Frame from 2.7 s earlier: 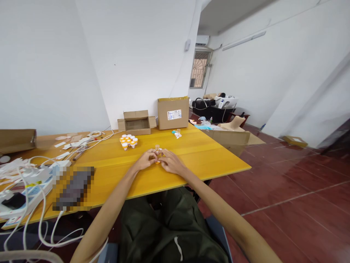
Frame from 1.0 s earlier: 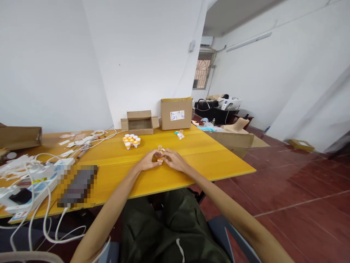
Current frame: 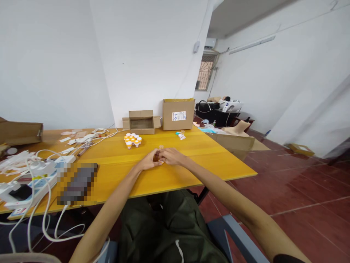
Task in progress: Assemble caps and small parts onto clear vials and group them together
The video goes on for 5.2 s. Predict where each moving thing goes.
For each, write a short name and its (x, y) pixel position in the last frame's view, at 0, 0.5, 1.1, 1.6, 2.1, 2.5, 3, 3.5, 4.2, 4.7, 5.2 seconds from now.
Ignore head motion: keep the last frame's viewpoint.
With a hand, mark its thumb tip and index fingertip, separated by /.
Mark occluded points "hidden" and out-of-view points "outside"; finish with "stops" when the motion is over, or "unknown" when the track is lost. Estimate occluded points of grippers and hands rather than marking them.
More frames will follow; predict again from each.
left hand: (163, 164)/(163, 155) (164, 164)/(163, 154) (164, 164)/(163, 153) (164, 164)/(163, 151) (164, 164)/(163, 150) stops

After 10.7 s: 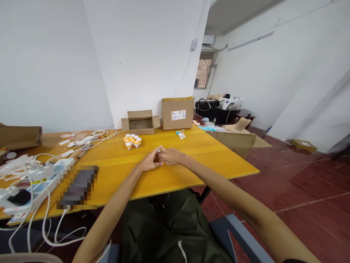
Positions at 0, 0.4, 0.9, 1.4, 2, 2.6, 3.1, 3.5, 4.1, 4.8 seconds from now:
right hand: (161, 161)/(159, 160) (160, 159)/(159, 159) (174, 158)/(174, 159) (170, 155)/(169, 154) (159, 152)/(155, 151) (162, 156)/(159, 158) (165, 153)/(166, 155) (166, 155)/(167, 156) (163, 158)/(163, 158) (162, 159)/(160, 160)

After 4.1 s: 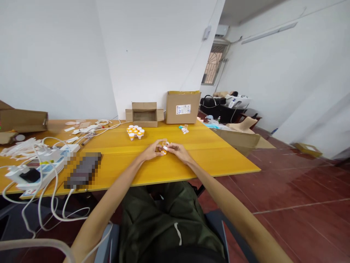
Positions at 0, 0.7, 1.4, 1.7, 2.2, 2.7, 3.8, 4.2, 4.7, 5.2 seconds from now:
clear vial with orange collar: (164, 153) (163, 153) (163, 152) (163, 152) (164, 153) (164, 153) (158, 149) (155, 148) (152, 147) (152, 147)
white vial cap: (165, 148) (164, 149) (163, 150) (163, 149) (164, 150) (164, 150) (158, 146) (155, 145) (152, 144) (152, 144)
left hand: (165, 155)/(166, 141) (166, 155)/(166, 141) (167, 155)/(167, 142) (166, 155)/(166, 142) (165, 154)/(165, 143) (165, 154)/(166, 147) (159, 151)/(159, 145) (156, 148)/(157, 146) (153, 148)/(153, 144) (152, 147)/(154, 144)
right hand: (165, 150)/(165, 150) (164, 150)/(162, 152) (162, 153)/(160, 153) (162, 153)/(159, 153) (162, 153)/(159, 150) (162, 154)/(159, 150) (171, 146)/(169, 144) (165, 146)/(164, 143) (164, 144)/(163, 142) (162, 145)/(160, 139)

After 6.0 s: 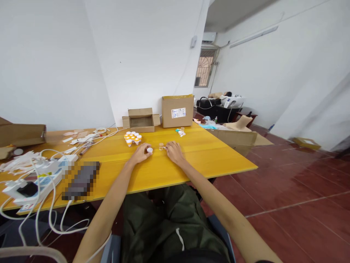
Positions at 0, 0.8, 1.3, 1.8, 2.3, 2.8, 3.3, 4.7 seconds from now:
small white and red label strip: (165, 148) (158, 148) (155, 147) (157, 149) (159, 148) (158, 148) (158, 146) (161, 148)
left hand: (151, 153)/(152, 148) (157, 148)/(159, 149) (155, 147)/(157, 149) (158, 149)/(158, 152) (160, 148)/(160, 150) (161, 148)/(159, 148) (159, 147)/(158, 147) (161, 149)/(160, 150)

